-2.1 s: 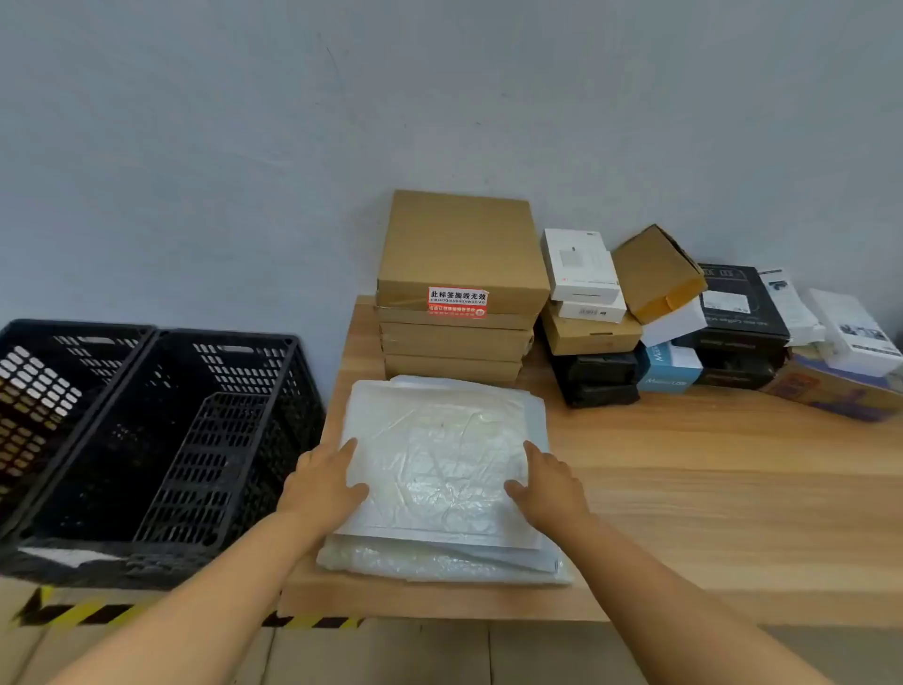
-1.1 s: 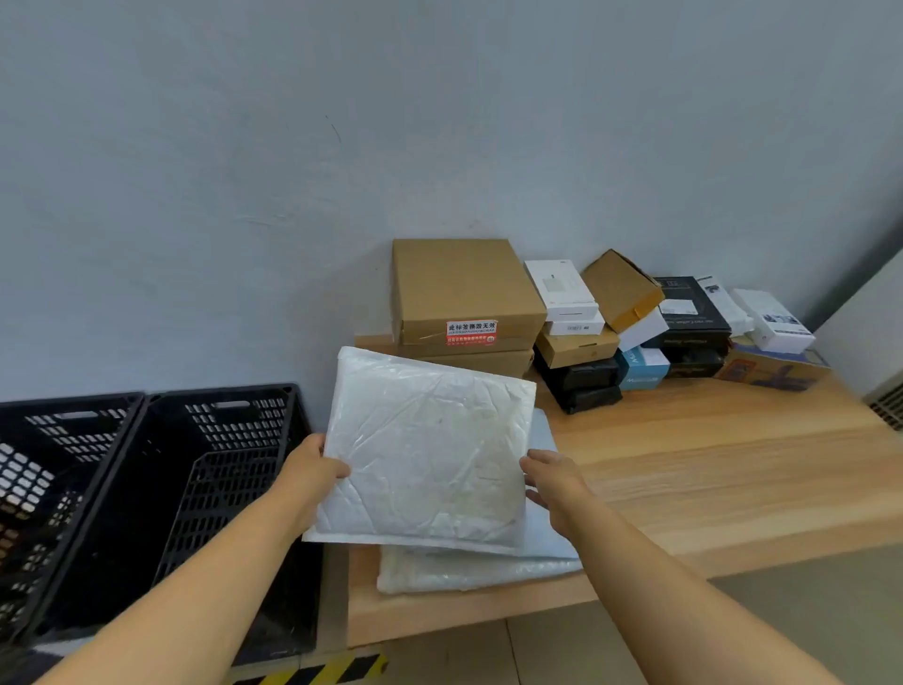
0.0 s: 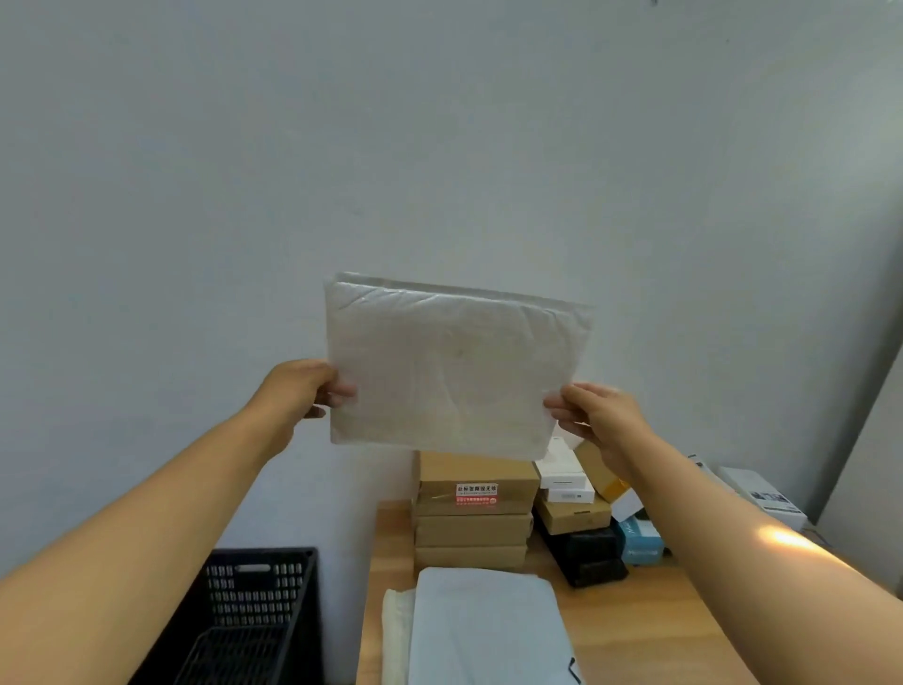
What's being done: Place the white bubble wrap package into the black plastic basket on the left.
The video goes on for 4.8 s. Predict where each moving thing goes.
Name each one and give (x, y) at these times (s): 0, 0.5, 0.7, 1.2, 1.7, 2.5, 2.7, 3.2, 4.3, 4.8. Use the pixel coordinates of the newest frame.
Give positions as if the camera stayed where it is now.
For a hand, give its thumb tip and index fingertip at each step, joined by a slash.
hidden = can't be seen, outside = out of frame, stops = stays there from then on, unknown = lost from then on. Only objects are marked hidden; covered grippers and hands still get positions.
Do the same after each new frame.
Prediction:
white bubble mailer with yellow-marked label: (451, 367) (456, 380) (463, 370) (489, 359) (485, 431) (160, 466) outside outside outside outside
left hand: (331, 372)/(349, 379) (360, 381)/(356, 329) (364, 398)/(351, 351) (380, 398)/(370, 382) (416, 417)/(403, 412) (68, 475)/(74, 479) outside outside outside outside
right hand: (567, 391)/(555, 392) (560, 395)/(556, 371) (564, 403)/(564, 383) (583, 379)/(590, 366) (552, 376)/(551, 373) (303, 463)/(312, 457) (156, 504)/(169, 500) outside (23, 432)/(7, 429) (17, 453)/(88, 448)

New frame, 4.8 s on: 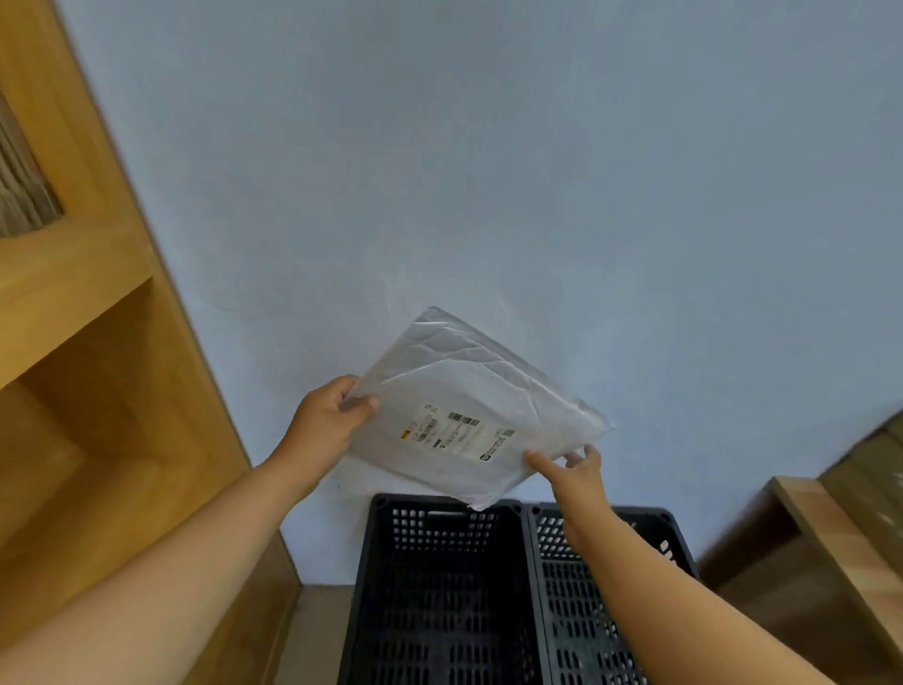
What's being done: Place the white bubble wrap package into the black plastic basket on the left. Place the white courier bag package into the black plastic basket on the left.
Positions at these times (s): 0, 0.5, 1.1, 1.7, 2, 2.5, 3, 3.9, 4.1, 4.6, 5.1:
white bubble mailer with yellow-marked label: (463, 412) (453, 531) (443, 596) (438, 606) (435, 610) (450, 611) stops
left hand: (374, 398)/(386, 395) (390, 523)/(372, 488) (396, 596)/(393, 583) (397, 623)/(389, 585) (405, 643)/(398, 594) (415, 603)/(409, 563) (452, 518)/(454, 484) outside outside outside outside
right hand: (524, 453)/(574, 438) (517, 549)/(537, 515) (483, 610)/(484, 574) (487, 635)/(486, 592) (465, 649)/(468, 595) (474, 613)/(467, 567) (517, 540)/(521, 503) outside outside outside outside

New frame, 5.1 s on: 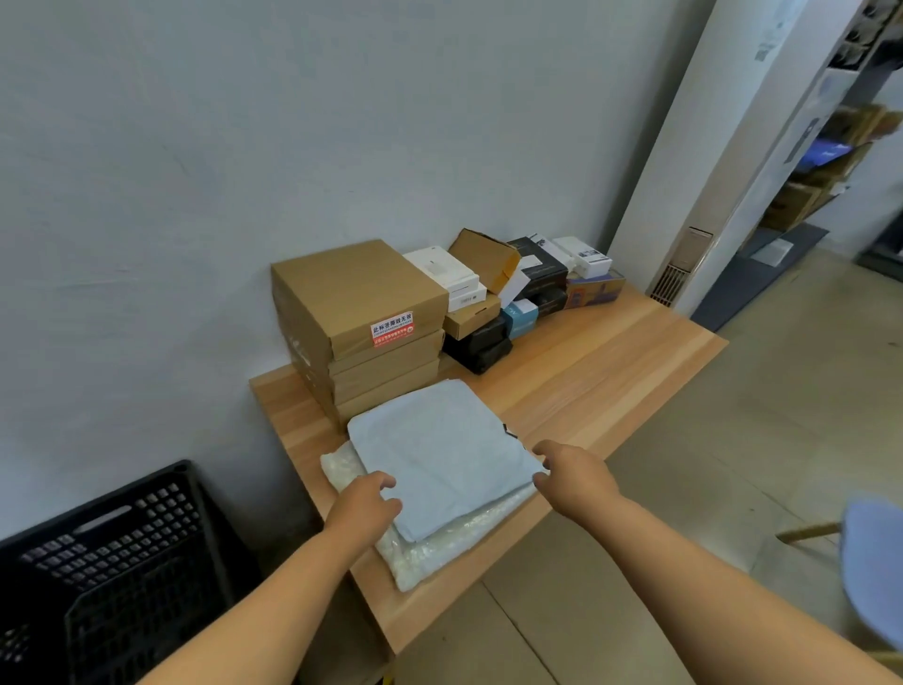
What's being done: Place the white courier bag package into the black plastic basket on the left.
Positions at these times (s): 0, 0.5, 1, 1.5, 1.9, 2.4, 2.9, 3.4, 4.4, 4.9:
grey-white plastic courier bag: (440, 455) (440, 455) (443, 450) (453, 451) (440, 448) (387, 381) (371, 235) (399, 295) (479, 290) (426, 312)
left hand: (399, 498)/(392, 475) (401, 475)/(385, 460) (401, 471)/(380, 469) (402, 456)/(412, 454) (392, 448)/(400, 444) (321, 413)/(317, 402) (268, 312)/(269, 303) (267, 266)/(263, 251) (429, 212)/(396, 133) (441, 200)/(424, 198)
right hand: (540, 468)/(535, 441) (524, 425)/(516, 412) (503, 423)/(493, 401) (493, 419)/(499, 411) (495, 424)/(508, 405) (468, 352)/(460, 353) (479, 256)/(470, 250) (480, 242)/(477, 230) (470, 198)/(480, 191) (470, 221)/(477, 151)

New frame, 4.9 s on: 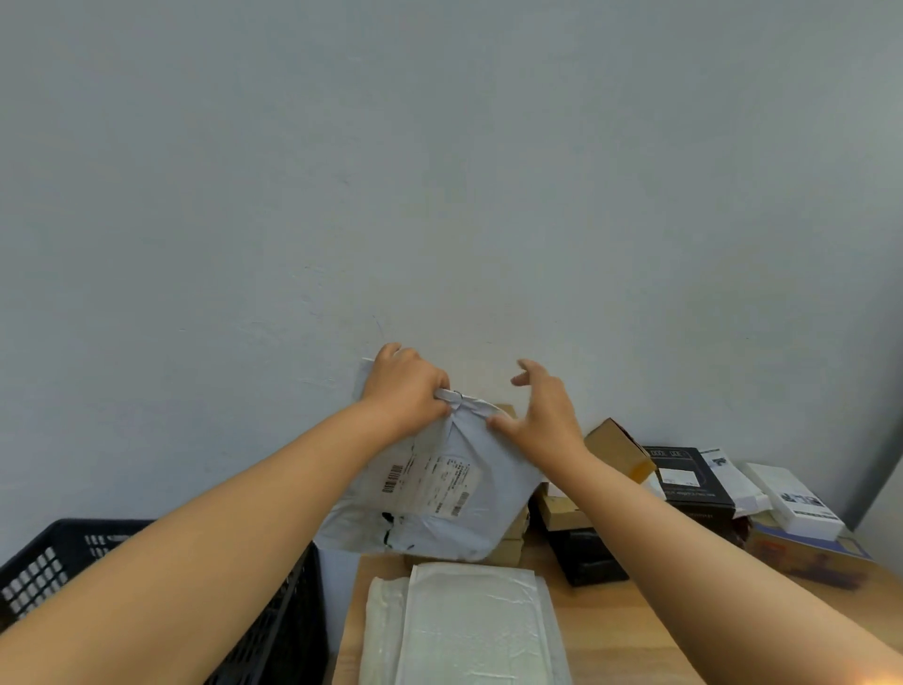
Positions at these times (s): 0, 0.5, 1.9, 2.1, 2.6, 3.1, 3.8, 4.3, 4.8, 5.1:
grey-white plastic courier bag: (430, 477) (426, 409) outside outside outside outside (74, 628) (84, 631) (86, 636) (73, 636)
left hand: (453, 391)/(450, 387) (399, 312)/(387, 327) outside outside outside outside (20, 632)/(40, 619) (30, 668)/(71, 620) (24, 669)/(73, 628) (39, 607)/(62, 577)
right hand: (486, 413)/(517, 360) (471, 451)/(478, 469) outside outside (15, 589)/(7, 584) (50, 602)/(71, 600) (114, 624)/(130, 623) (86, 664)/(126, 610) (103, 660)/(127, 617) (89, 605)/(109, 565)

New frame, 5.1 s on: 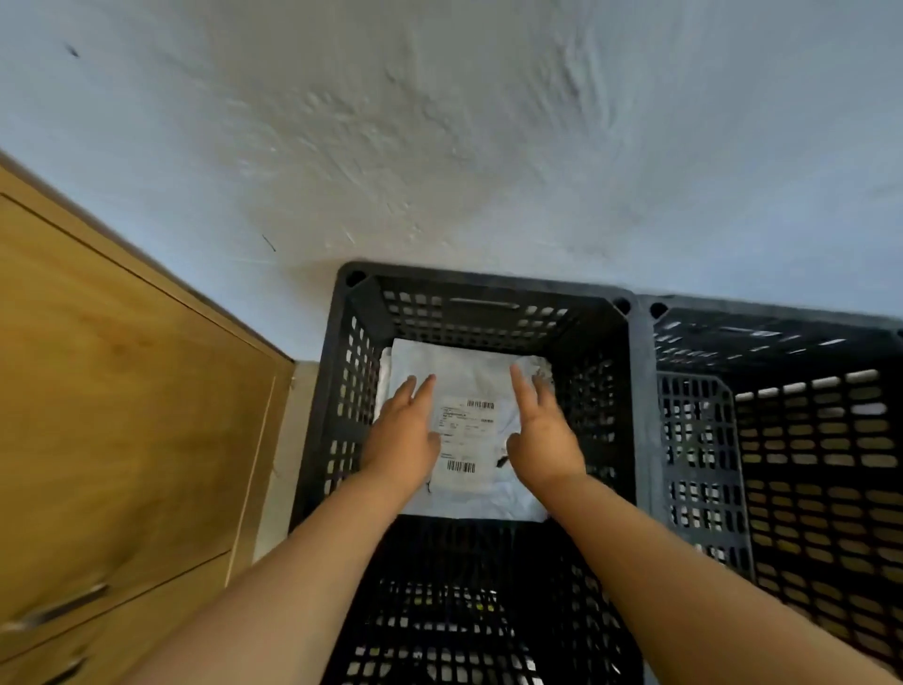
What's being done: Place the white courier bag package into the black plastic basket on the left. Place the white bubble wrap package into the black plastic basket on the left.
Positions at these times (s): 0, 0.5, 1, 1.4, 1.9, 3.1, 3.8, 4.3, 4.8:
left hand: (431, 428)/(428, 368) (552, 455)/(540, 348) unknown
right hand: (522, 435)/(516, 360) (850, 517)/(805, 397) unknown

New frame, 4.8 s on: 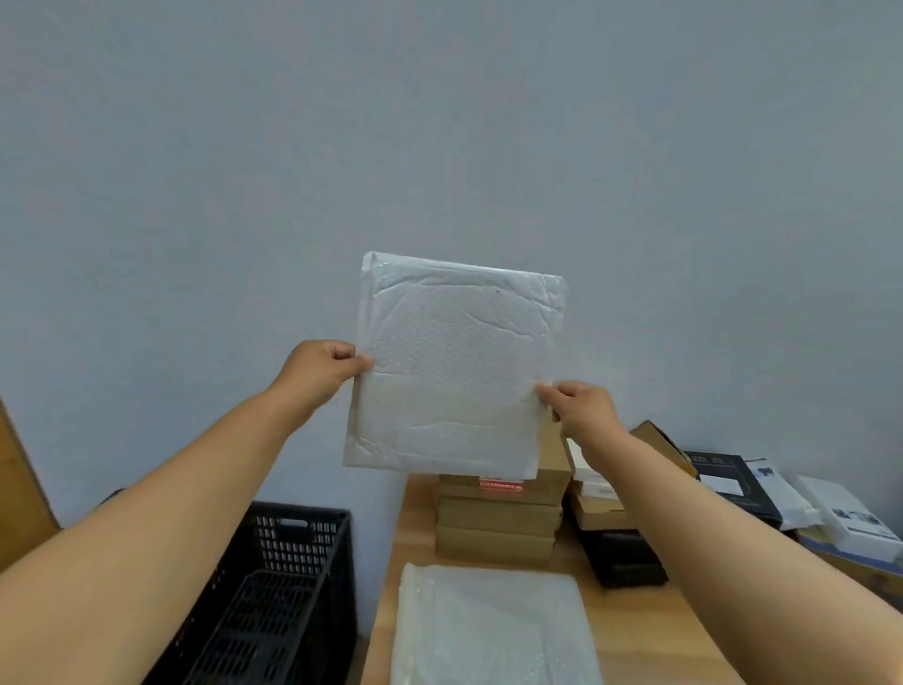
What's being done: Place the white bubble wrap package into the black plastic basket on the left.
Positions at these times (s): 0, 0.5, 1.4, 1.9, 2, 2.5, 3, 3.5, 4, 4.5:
white bubble mailer with tape strip: (454, 366) (470, 336) (472, 371) (495, 427) (497, 433) (491, 364) (493, 325) (370, 372) (51, 430) outside
left hand: (372, 359)/(368, 368) (364, 317)/(384, 330) (375, 360)/(391, 328) (463, 348)/(479, 327) (462, 349)/(468, 356) (422, 333)/(415, 338) (409, 348)/(408, 343) (275, 410)/(275, 410) outside outside
right hand: (540, 386)/(542, 413) (554, 371)/(535, 380) (541, 376)/(558, 349) (531, 361)/(508, 340) (525, 366)/(502, 344) (567, 383)/(661, 348) (559, 385)/(561, 380) (443, 422)/(443, 416) (139, 488)/(136, 479) outside/(10, 509)

